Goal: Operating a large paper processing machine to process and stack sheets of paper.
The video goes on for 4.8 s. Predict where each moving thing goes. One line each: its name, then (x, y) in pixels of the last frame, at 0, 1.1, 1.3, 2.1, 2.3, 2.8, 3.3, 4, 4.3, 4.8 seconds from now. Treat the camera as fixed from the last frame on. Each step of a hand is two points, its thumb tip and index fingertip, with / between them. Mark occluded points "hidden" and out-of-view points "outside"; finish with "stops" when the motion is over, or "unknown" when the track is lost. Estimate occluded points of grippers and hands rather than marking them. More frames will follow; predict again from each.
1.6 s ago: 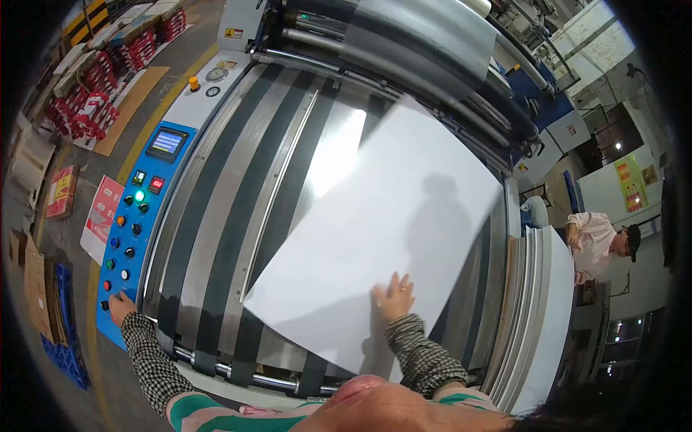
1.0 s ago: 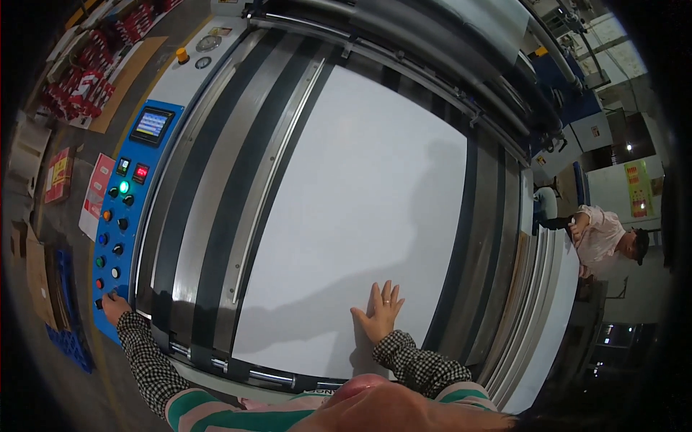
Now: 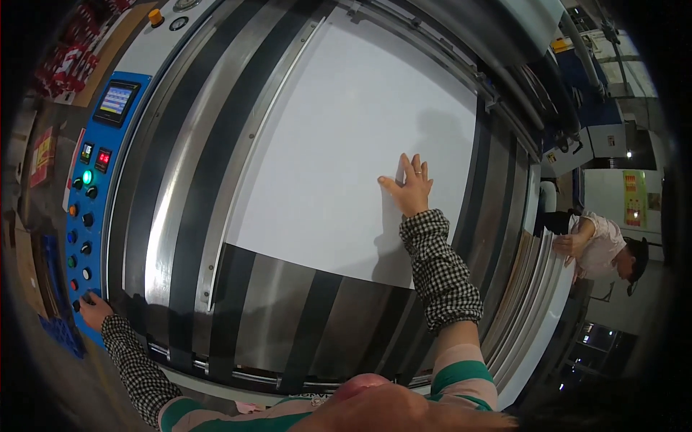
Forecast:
large white paper sheet: (362, 154) (408, 211) stops
large white paper sheet: (544, 324) (544, 324) (544, 324) (537, 349) (519, 354) (399, 353) (339, 343) (310, 346) (309, 375) (309, 345)
left hand: (89, 290)/(79, 296) (178, 366)/(176, 371) (221, 355)/(216, 358) (270, 373)/(250, 366) (320, 389)/(311, 379) (294, 391)/(294, 383) (267, 403)/(262, 394) (239, 408)/(237, 400) (237, 409)/(236, 402) (233, 408)/(231, 401)
right hand: (382, 181)/(406, 157) (498, 355)/(517, 360) (496, 371)/(508, 370) (509, 382)/(511, 380) (471, 378)/(475, 373) (351, 378)/(353, 368) (362, 358)/(377, 343) (357, 357)/(376, 342) unknown

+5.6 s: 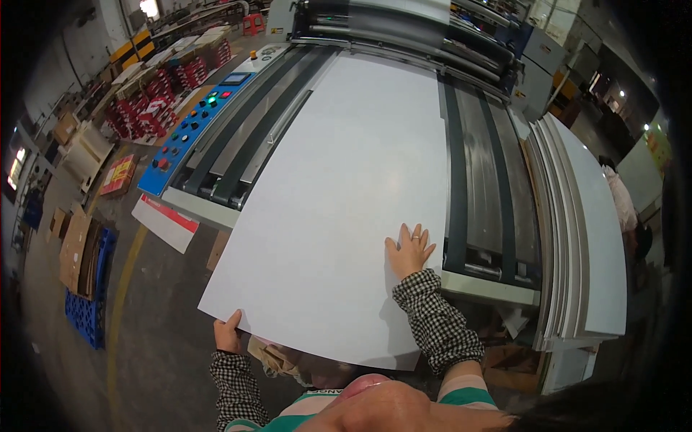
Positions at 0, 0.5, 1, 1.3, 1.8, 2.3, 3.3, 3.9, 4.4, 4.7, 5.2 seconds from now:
large white paper sheet: (346, 200) (320, 210) (319, 198) (340, 185) (348, 185) (341, 178) (341, 181) (343, 182) (362, 175) (367, 182) (367, 182)
left hand: (238, 311)/(237, 306) (243, 311)/(245, 304) (245, 309)/(247, 301) (246, 306)/(245, 296) (241, 294)/(242, 289) (236, 292)/(240, 291) (243, 291)/(249, 295) (261, 321)/(267, 319) (265, 331)/(270, 333) (330, 347)/(330, 351) outside
right hand: (391, 241)/(408, 226) (400, 238)/(416, 222) (398, 234)/(414, 217) (394, 231)/(411, 216) (392, 225)/(408, 211) (387, 222)/(405, 207) (391, 212)/(407, 202) (394, 207)/(408, 200) (428, 210)/(438, 201) (489, 320)/(490, 314) outside

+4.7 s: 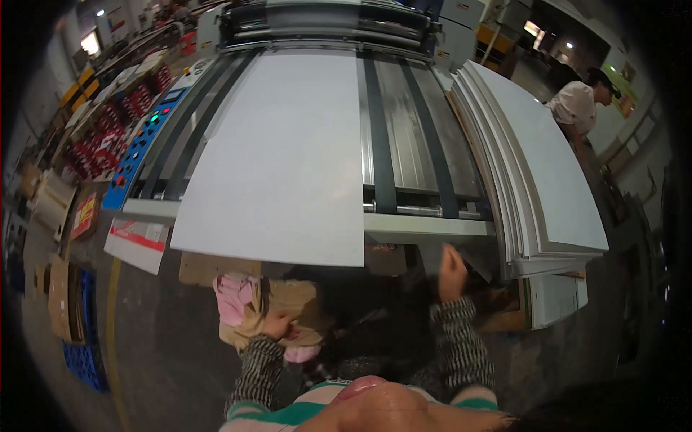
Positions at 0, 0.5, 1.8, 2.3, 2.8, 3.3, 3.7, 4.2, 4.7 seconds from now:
bundle of white paper sheets: hidden hidden (545, 260) (543, 262) (548, 259) (539, 271) (532, 277) (533, 273) (565, 254)
left hand: (293, 314)/(295, 320) (477, 393)/(468, 392) (535, 311)/(524, 315) (546, 303)/(538, 310) (550, 294)/(546, 294) (537, 308)/(532, 307) (522, 333)/(515, 334) (527, 326)/(523, 326) (586, 294)/(579, 292)
right hand: (443, 254)/(443, 249) (474, 431)/outside (559, 314)/(561, 315) (565, 293)/(565, 297) (568, 291)/(574, 292) (555, 314)/(558, 313) (557, 314)/(556, 316) (558, 313)/(557, 318) (565, 290)/(556, 294)

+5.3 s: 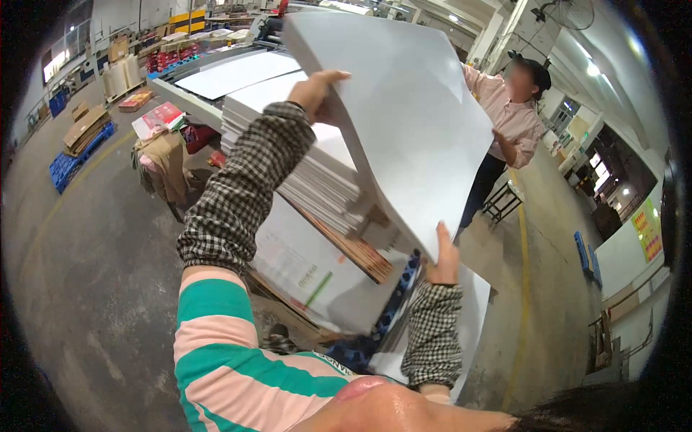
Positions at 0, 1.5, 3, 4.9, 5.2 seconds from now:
bundle of white paper sheets: (400, 119) (331, 128) hidden (279, 98) (279, 98)
bundle of white paper sheets: (460, 324) (460, 324) (460, 326) (446, 170) (353, 80)
left hand: (345, 73)/(341, 92) (227, 104)/(231, 94) (379, 366)/(354, 360) (415, 116)/(408, 132) (270, 40)/(259, 45)
right hand: (445, 224)/(432, 225) (415, 174)/(393, 163) (462, 389)/(456, 398) (424, 307)/(399, 303) (428, 172)/(413, 178)

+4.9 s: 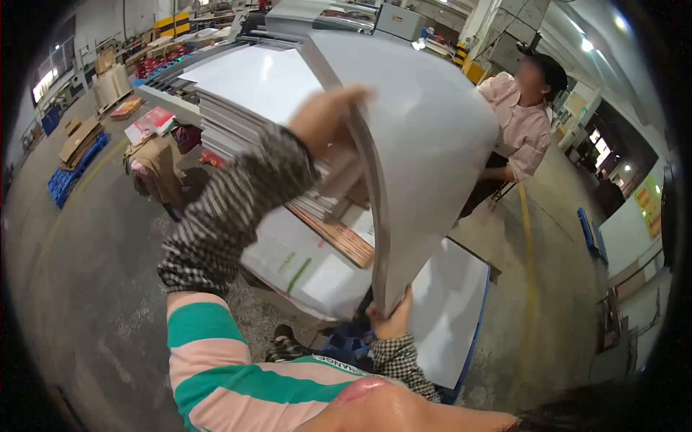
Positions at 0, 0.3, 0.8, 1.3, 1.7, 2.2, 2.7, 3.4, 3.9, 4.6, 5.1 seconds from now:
bundle of white paper sheets: (416, 146) (322, 68) (320, 102) (301, 79) (301, 79) (301, 79) (301, 79) (301, 79) (301, 79) (301, 79) hidden
bundle of white paper sheets: (446, 308) (446, 308) (446, 308) (446, 308) (446, 308) (479, 309) (455, 308) (414, 314) (435, 302) (346, 53) (309, 94)
left hand: (368, 91)/(365, 109) (234, 37)/(226, 44) (208, 82)/(207, 87) (202, 120)/(201, 117) (272, 362)/(266, 363) (370, 357)/(350, 351) (379, 353)/(373, 352) (341, 372)/(341, 384) (399, 363)/(394, 361) (264, 23)/(248, 24) (203, 71)/(206, 83)
right hand: (410, 291)/(384, 288) (392, 149)/(378, 156) (401, 157)/(384, 151) (407, 187)/(404, 186) (425, 361)/(426, 367) (443, 380)/(444, 389) (433, 382)/(438, 392) (403, 391)/(407, 398) (427, 369)/(408, 369) (396, 136)/(384, 143) (392, 142)/(381, 139)

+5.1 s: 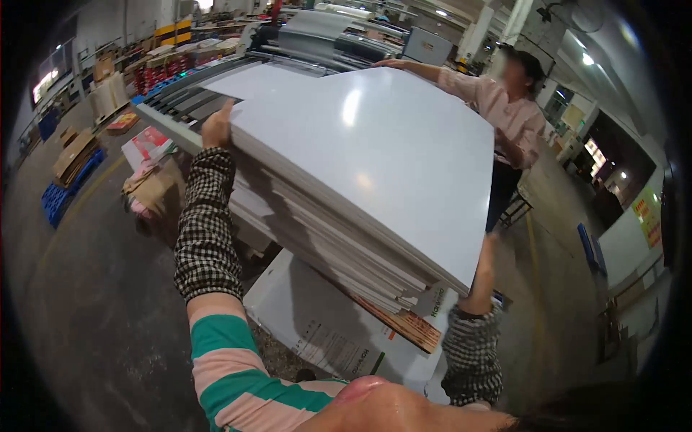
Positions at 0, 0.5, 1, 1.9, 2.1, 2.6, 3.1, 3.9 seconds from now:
bundle of white paper sheets: (378, 157) (404, 156) stops
bundle of white paper sheets: (486, 347) (486, 347) (486, 347) (483, 350) (479, 350) (466, 352) (450, 359) (486, 347)
left hand: (222, 102)/(223, 115) (198, 191)/(197, 196) (323, 420)/(311, 417) (407, 399)/(392, 398) (405, 396)/(391, 397) (406, 387)/(402, 385) (339, 420)/(333, 431) (457, 402)/(452, 399)
right hand: (486, 239)/(466, 226) (466, 279)/(464, 267) (442, 407)/(445, 411) (462, 411)/(465, 419) (461, 409)/(465, 417) (442, 418)/(447, 425) (433, 427)/(434, 431) (464, 390)/(447, 395)

